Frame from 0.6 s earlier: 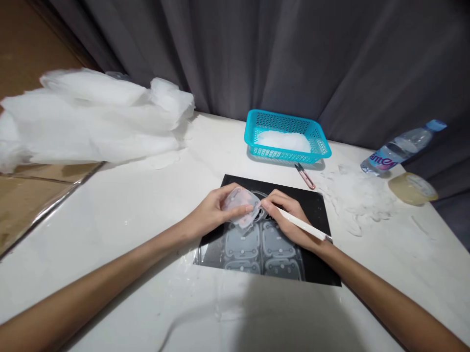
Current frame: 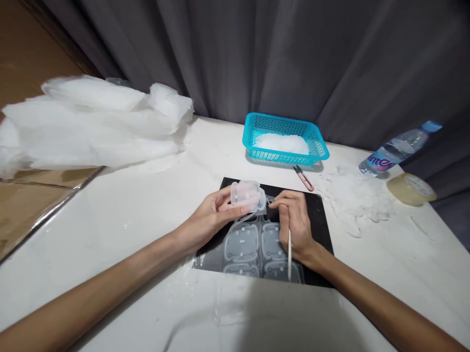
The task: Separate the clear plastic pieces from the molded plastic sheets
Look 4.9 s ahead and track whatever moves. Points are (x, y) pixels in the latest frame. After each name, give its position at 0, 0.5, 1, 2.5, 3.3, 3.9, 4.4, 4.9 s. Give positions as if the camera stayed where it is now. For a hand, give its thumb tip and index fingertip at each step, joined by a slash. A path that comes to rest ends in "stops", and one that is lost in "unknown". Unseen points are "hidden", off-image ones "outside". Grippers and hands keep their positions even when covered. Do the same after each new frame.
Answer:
white craft knife: (289, 252) (283, 227) (283, 227) (280, 234) (283, 234) (281, 234) (280, 227) (277, 222)
clear plastic piece: (248, 198) (246, 200) (247, 200) (239, 217) (238, 223) (239, 222) (239, 204) (244, 205)
left hand: (254, 208)/(256, 192) (255, 209)/(248, 200) (257, 212)/(235, 205) (256, 216)/(251, 214) (255, 216)/(249, 222) (254, 215)/(250, 218) (249, 208)/(239, 191) (238, 204)/(244, 205)
right hand: (281, 208)/(269, 206) (258, 212)/(262, 216) (260, 214)/(268, 219) (259, 215)/(255, 212) (262, 215)/(261, 221) (262, 214)/(259, 216) (265, 207)/(260, 203) (267, 201)/(264, 201)

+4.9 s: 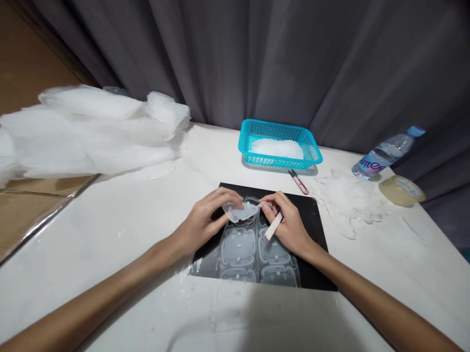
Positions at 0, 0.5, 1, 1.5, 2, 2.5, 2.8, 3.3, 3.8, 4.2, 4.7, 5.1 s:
white craft knife: (273, 227) (273, 222) (323, 227) (327, 267) (323, 279) (317, 291) (328, 301) (351, 240) (322, 257) (312, 261) (309, 274) (307, 293)
clear plastic piece: (241, 210) (239, 204) (240, 191) (258, 205) stops
clear plastic piece: (275, 246) (275, 246) (275, 246) (275, 246) (275, 246) (275, 246) (277, 240) (283, 221) (266, 233) (261, 236) (261, 246) (234, 205)
left hand: (234, 209)/(241, 210) (237, 208)/(239, 206) (228, 192)/(220, 185) (271, 258)/(272, 233) (275, 266)/(275, 239) (275, 264)/(276, 233) (276, 265)/(275, 215) (275, 258)/(268, 199) (272, 226)/(260, 226) (270, 228)/(267, 224) (276, 234)/(270, 240) (244, 193)/(240, 200)
right hand: (263, 206)/(260, 206) (266, 202)/(263, 202) (311, 207)/(287, 218) (292, 265)/(291, 263) (287, 266)/(287, 269) (286, 267)/(279, 258) (285, 264)/(276, 255) (298, 222)/(288, 219) (293, 227)/(282, 223) (283, 236)/(277, 233) (283, 238)/(281, 244) (285, 241)/(284, 252)

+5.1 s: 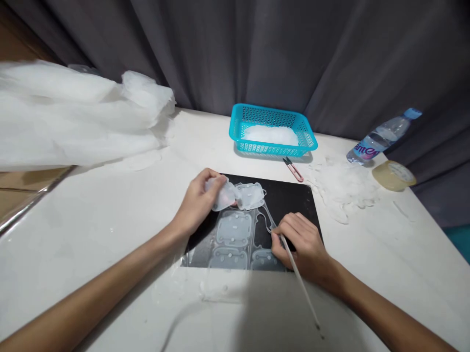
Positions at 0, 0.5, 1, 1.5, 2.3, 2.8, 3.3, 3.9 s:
white craft knife: (300, 279) (309, 236) (309, 243) (302, 241) (311, 254) (315, 251) (312, 253) (320, 255)
clear plastic piece: (222, 195) (250, 229) (249, 228) (245, 222) (255, 245) (254, 244) (255, 243) (255, 238)
left hand: (234, 183)/(231, 190) (260, 210)/(253, 219) (249, 198)/(260, 212) (240, 188)/(254, 203) (267, 226)/(267, 238) (263, 222)/(264, 239) (256, 206)/(268, 236) (255, 209)/(264, 225)
right hand: (278, 230)/(276, 241) (287, 211)/(284, 209) (287, 211)/(282, 210) (283, 215)/(278, 213) (271, 227)/(272, 236) (275, 223)/(274, 232) (275, 224)/(277, 235) (278, 222)/(275, 236)

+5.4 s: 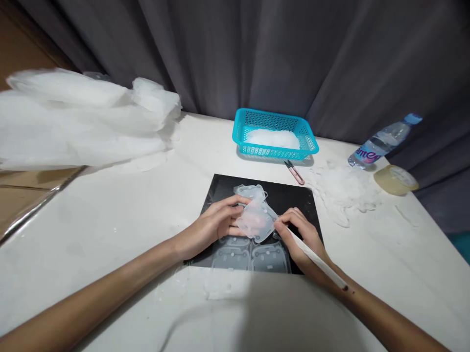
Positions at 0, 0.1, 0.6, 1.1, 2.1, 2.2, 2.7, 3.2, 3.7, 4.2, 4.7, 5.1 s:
clear plastic piece: (258, 220) (258, 220) (258, 220) (259, 222) (262, 224) (262, 224) (268, 231) (265, 232) (261, 234) (262, 238) (262, 236) (260, 233)
left hand: (248, 208)/(256, 208) (248, 211)/(256, 207) (248, 217)/(259, 207) (249, 217)/(259, 209) (251, 218)/(264, 212) (253, 213)/(264, 212) (263, 228)/(265, 224) (258, 229)/(250, 238) (260, 226)/(246, 233) (263, 230)/(248, 237) (263, 227)/(250, 235) (259, 218)/(251, 229)

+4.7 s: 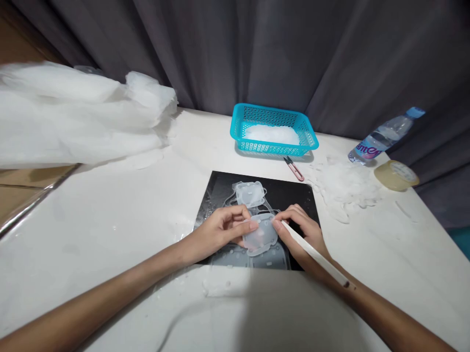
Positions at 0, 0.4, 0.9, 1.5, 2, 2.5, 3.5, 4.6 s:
white craft knife: (314, 253) (315, 253) (312, 255) (317, 254) (314, 265) (308, 276) (315, 270) (285, 229)
clear plastic piece: (260, 234) (258, 230) (257, 228) (259, 226) (259, 223) (259, 231) (253, 238) (243, 237)
pink thread snips: (294, 168) (294, 168) (294, 168) (294, 168) (294, 168) (294, 168) (294, 168) (290, 178)
left hand: (261, 224)/(248, 232) (258, 215)/(249, 227) (258, 211)/(250, 220) (259, 233)/(250, 214) (260, 227)/(254, 215) (264, 243)/(264, 233) (263, 237)/(266, 238) (255, 227)/(252, 231)
right hand: (279, 221)/(276, 228) (279, 221)/(277, 229) (272, 227)/(275, 235) (276, 223)/(279, 234) (277, 233)/(277, 227) (274, 238)/(270, 235) (272, 240)/(269, 241) (293, 185)/(294, 182)

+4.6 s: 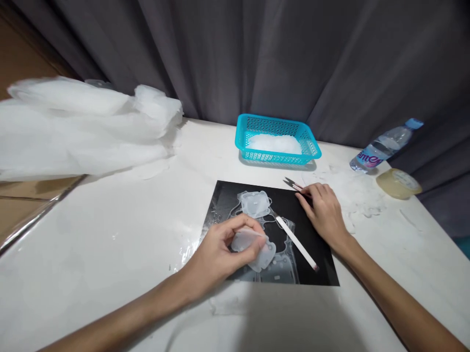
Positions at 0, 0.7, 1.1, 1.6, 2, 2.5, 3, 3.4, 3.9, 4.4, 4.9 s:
pink thread snips: (297, 187) (292, 209) (284, 234) (281, 238) (280, 240) stops
left hand: (265, 239)/(261, 242) (267, 239)/(262, 239) (266, 241)/(263, 238) (268, 245)/(264, 242) (269, 247)/(265, 243) (269, 249)/(265, 247) stops
right hand: (299, 194)/(300, 190) (304, 210)/(295, 208) (291, 235)/(274, 229) (292, 240)/(272, 230) (290, 242)/(272, 232) (292, 245)/(273, 233) stops

